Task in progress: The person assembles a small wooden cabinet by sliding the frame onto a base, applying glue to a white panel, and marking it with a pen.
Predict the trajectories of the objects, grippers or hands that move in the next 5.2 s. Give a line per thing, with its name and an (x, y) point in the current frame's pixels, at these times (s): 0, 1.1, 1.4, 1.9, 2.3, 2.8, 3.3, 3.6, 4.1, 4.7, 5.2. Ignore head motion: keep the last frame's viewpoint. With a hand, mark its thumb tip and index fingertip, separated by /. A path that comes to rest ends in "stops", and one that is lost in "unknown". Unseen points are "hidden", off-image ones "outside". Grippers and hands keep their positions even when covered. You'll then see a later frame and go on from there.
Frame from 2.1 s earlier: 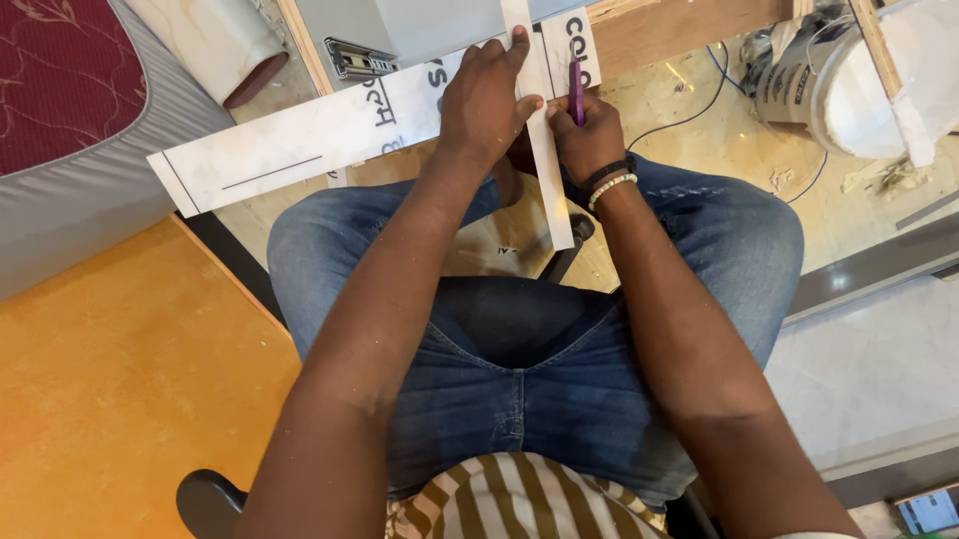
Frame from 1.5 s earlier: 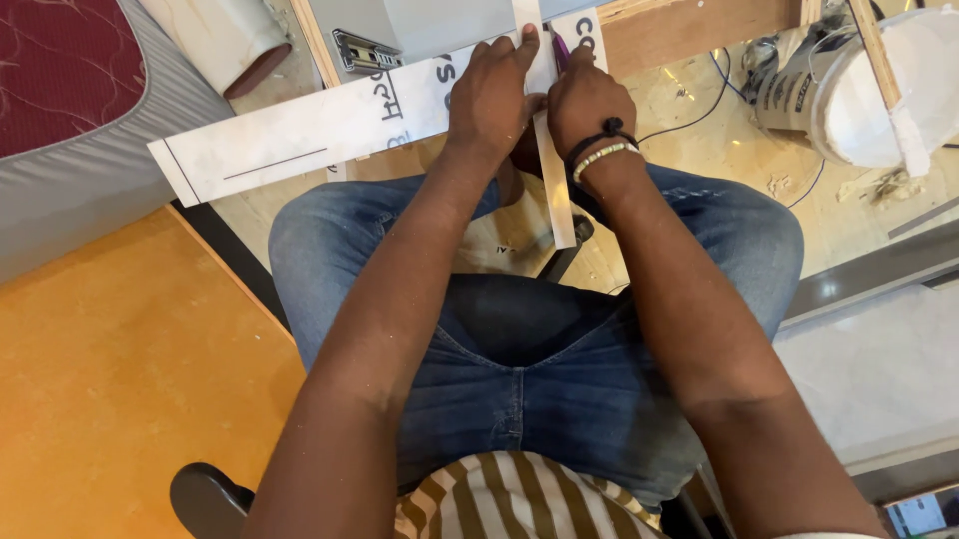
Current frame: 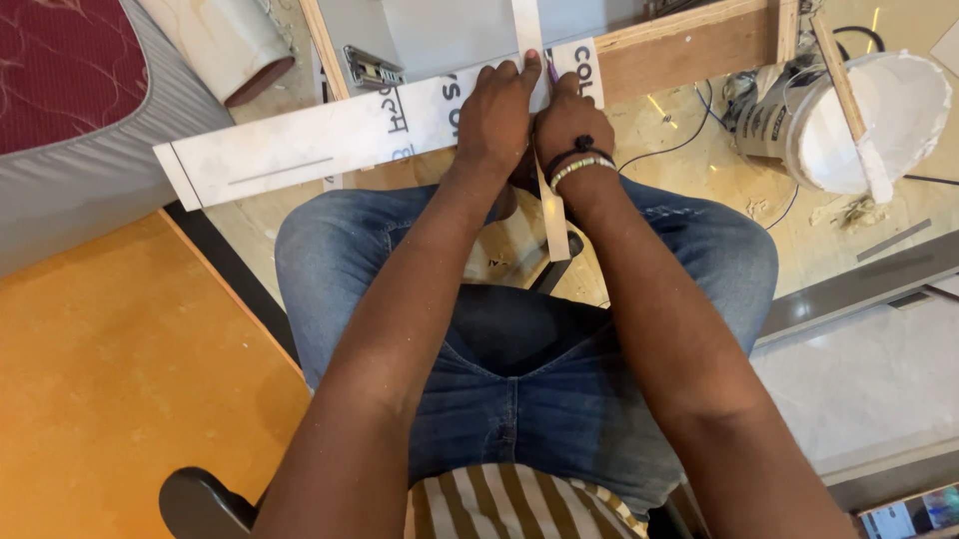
wide white printed laminate strip: (381, 127) (371, 126) (373, 124) (374, 116) (364, 137) (384, 153) (378, 125) (376, 127) (377, 120) (383, 125) (376, 133)
narrow white straightedge strip: (539, 127) (533, 126) (533, 124) (536, 121) (536, 146) (553, 170) (548, 138) (549, 141) (551, 138) (554, 151) (543, 149)
purple utility knife: (551, 75) (557, 88) (553, 77) (553, 98) (603, 148) (598, 117) (574, 71) (570, 69) (570, 73) (573, 80) (598, 190)
left hand: (519, 93)/(534, 49) (534, 120)/(528, 50) (525, 103)/(530, 48) (532, 95)/(532, 44) (534, 122)/(524, 55) (551, 156)/(543, 89) (550, 122)/(541, 51) (550, 121)/(541, 52) (538, 102)/(543, 44) (534, 104)/(549, 55) (545, 113)/(535, 43)
right hand: (551, 107)/(567, 92) (558, 110)/(566, 108) (549, 103)/(563, 98) (555, 124)/(563, 114) (600, 164)/(608, 163) (591, 133)/(599, 135) (576, 95)/(587, 93) (573, 96)/(588, 88) (564, 98)/(585, 88) (559, 115)/(584, 102) (588, 184)/(597, 179)

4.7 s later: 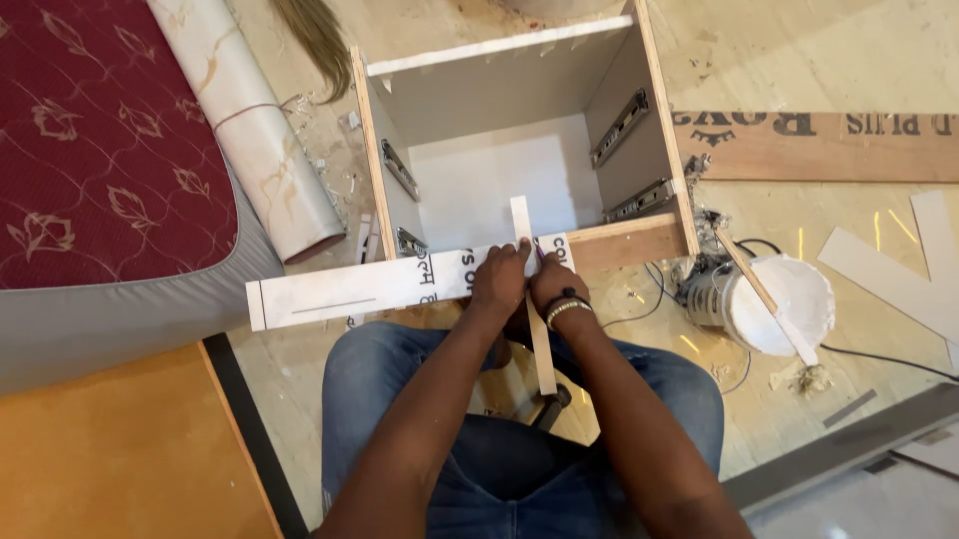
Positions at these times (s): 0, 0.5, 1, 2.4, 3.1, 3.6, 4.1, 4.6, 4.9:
wide white printed laminate strip: (409, 280) (403, 285) (402, 259) (350, 510) (350, 504) (381, 505) (406, 538) (393, 523) (393, 516)
narrow white straightedge strip: (532, 296) (524, 294) (540, 261) (540, 411) stops
purple utility knife: (541, 255) (567, 345) (552, 278) outside outside outside outside outside outside
small white laminate offcut printed COLO: hidden hidden hidden hidden hidden hidden hidden (584, 445) (556, 417)
left hand: (516, 269)/(524, 240) (524, 274)/(515, 233) (513, 245)/(496, 209) (531, 520)/(512, 476) (531, 474)/(513, 444) outside/(515, 508) outside/(511, 534) (523, 517)/(506, 471) (512, 495)/(497, 449)
right hand: (533, 275)/(550, 269) (558, 329)/(566, 327) (543, 300)/(557, 303) (576, 474)/(585, 469) (541, 470)/(559, 462) (544, 511)/(550, 495) (545, 537)/(536, 495) (559, 468)/(568, 472) (562, 437)/(577, 417)

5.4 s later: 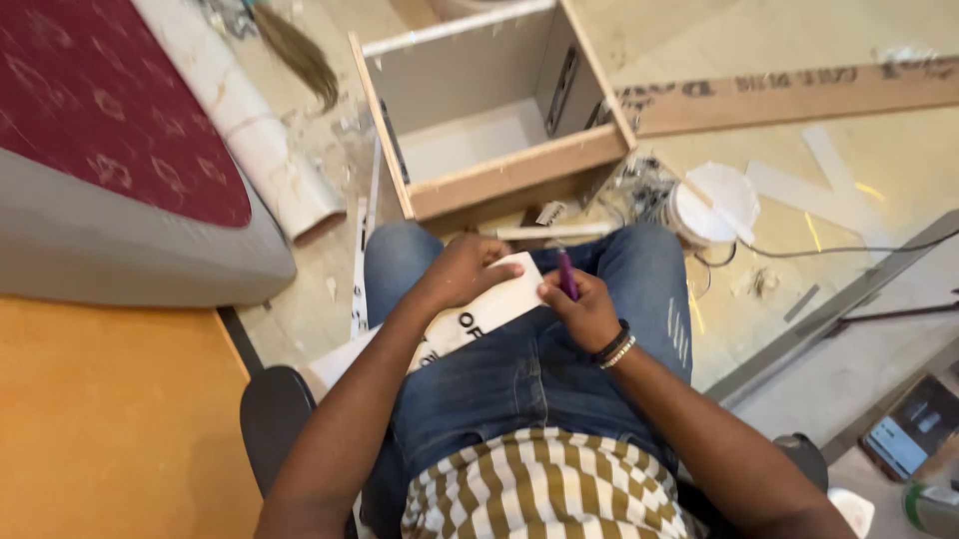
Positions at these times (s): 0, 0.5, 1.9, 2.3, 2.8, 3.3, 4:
wide white printed laminate strip: (437, 334) (482, 297) (479, 283) (468, 290) (462, 285) (491, 265) (512, 255)
purple utility knife: (566, 275) (685, 233) (869, 412) (844, 440) (853, 461) (853, 461) hidden
left hand: (519, 273)/(509, 271) (498, 271)/(488, 268) (490, 262)/(483, 257) (502, 261)/(493, 259) (501, 256)/(493, 252) (521, 243)/(517, 232) (481, 238)/(470, 236)
right hand: (544, 287)/(547, 289) (635, 226)/(633, 235) (823, 397)/(837, 389) (812, 448)/(826, 436) (800, 402)/(822, 393) (628, 217)/(639, 197) (657, 230)/(659, 217)

